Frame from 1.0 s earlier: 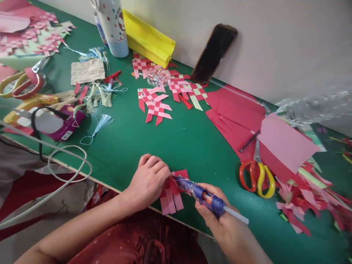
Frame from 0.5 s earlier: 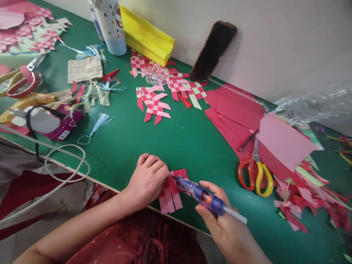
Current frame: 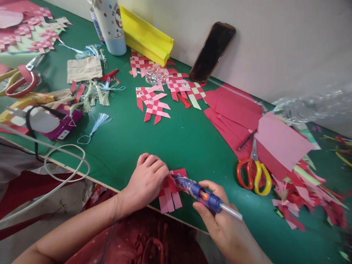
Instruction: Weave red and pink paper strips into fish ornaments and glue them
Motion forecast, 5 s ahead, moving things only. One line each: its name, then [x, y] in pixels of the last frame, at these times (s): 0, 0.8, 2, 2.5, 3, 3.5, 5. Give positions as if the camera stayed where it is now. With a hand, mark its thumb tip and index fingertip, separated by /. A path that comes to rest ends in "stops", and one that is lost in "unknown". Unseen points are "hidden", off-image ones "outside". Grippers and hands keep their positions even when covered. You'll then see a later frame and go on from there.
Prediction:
blue hot glue gun: [202, 195] [201, 196] [244, 193] [237, 192] [237, 195] stops
left hand: [163, 173]/[165, 177] [164, 172]/[165, 177] [165, 171]/[167, 177] [168, 178]/[170, 177] [168, 201]/[171, 188] [166, 195]/[170, 186] [166, 196]/[170, 188]
right hand: [198, 199]/[199, 185] [198, 200]/[198, 189] [232, 198]/[244, 178] [239, 202]/[242, 180] [187, 172]/[189, 167] [183, 171]/[184, 175] [185, 169]/[193, 154]

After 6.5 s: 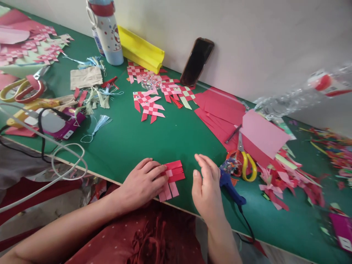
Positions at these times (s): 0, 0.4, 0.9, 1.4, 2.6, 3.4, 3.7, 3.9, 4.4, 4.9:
blue hot glue gun: [227, 180] [228, 181] [228, 178] [214, 190] [216, 184] [194, 179] stops
left hand: [164, 184]/[167, 178] [166, 186]/[167, 179] [163, 183]/[169, 179] [167, 184]/[168, 180] [161, 166]/[166, 171] [160, 168]/[164, 171] [157, 168]/[164, 171] stops
right hand: [196, 171]/[193, 154] [228, 188]/[233, 177] [236, 191]/[238, 171] [211, 197]/[202, 189] [216, 187]/[205, 186] [193, 184]/[191, 175] [194, 185]/[192, 175] stops

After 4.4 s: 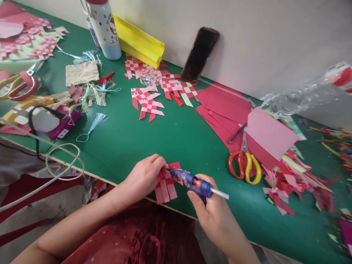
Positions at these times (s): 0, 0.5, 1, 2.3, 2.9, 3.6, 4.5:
blue hot glue gun: [193, 182] [193, 183] [195, 182] [208, 189] [210, 190] [194, 183] [191, 182]
right hand: [192, 189]/[191, 179] [193, 191]/[192, 179] [195, 187]/[196, 179] [284, 219]/[204, 174] [287, 215]/[204, 176] [194, 189]/[196, 172] [191, 186]/[195, 172]

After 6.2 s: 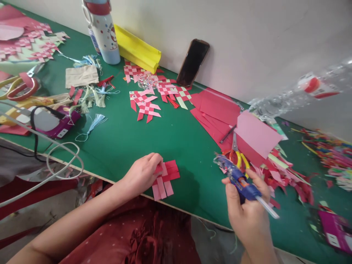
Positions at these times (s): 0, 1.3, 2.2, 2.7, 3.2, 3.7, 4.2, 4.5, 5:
red and pink woven paper strips: [164, 177] [163, 178] [165, 178] [162, 176] [163, 177] [162, 172] [163, 171] stops
left hand: [154, 168]/[159, 167] [156, 166]/[165, 156] [158, 178]/[163, 173] [153, 167]/[162, 166] [157, 172]/[164, 167] [144, 180]/[157, 174] [152, 193]/[158, 175] [154, 194]/[160, 174] [156, 194]/[161, 176]

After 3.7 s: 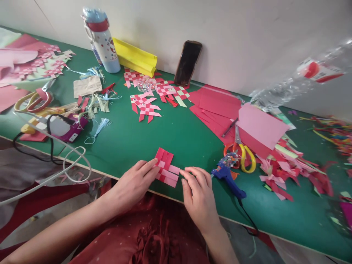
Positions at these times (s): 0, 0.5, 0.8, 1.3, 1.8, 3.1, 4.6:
blue hot glue gun: [226, 175] [226, 175] [226, 175] [226, 175] [226, 174] [235, 173] [215, 184]
left hand: [149, 176]/[160, 171] [157, 189]/[162, 172] [159, 190]/[163, 170] [160, 189]/[165, 172] [160, 185]/[165, 171] [161, 181]/[166, 174] [165, 168]/[171, 168]
right hand: [185, 180]/[179, 171] [183, 178]/[178, 171] [183, 178]/[178, 170] [212, 180]/[207, 171] [224, 179]/[231, 170] [240, 183]/[236, 179] [210, 189]/[201, 187]

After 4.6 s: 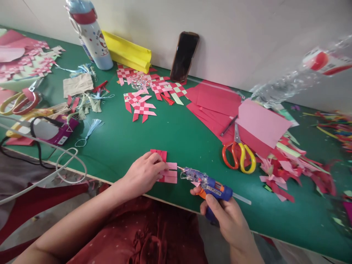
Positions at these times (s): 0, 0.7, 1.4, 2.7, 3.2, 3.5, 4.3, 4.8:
blue hot glue gun: [211, 188] [215, 190] [190, 184] [188, 188] [188, 186] [187, 186] [186, 188] [194, 189]
left hand: [160, 171]/[166, 170] [157, 170]/[163, 173] [162, 169]/[160, 175] stops
right hand: [206, 193]/[197, 190] [212, 194]/[202, 192] [188, 194]/[184, 183] [186, 194]/[185, 180] [188, 190]/[188, 182] [186, 191]/[186, 182] [186, 193]/[186, 185] [191, 193]/[192, 184]

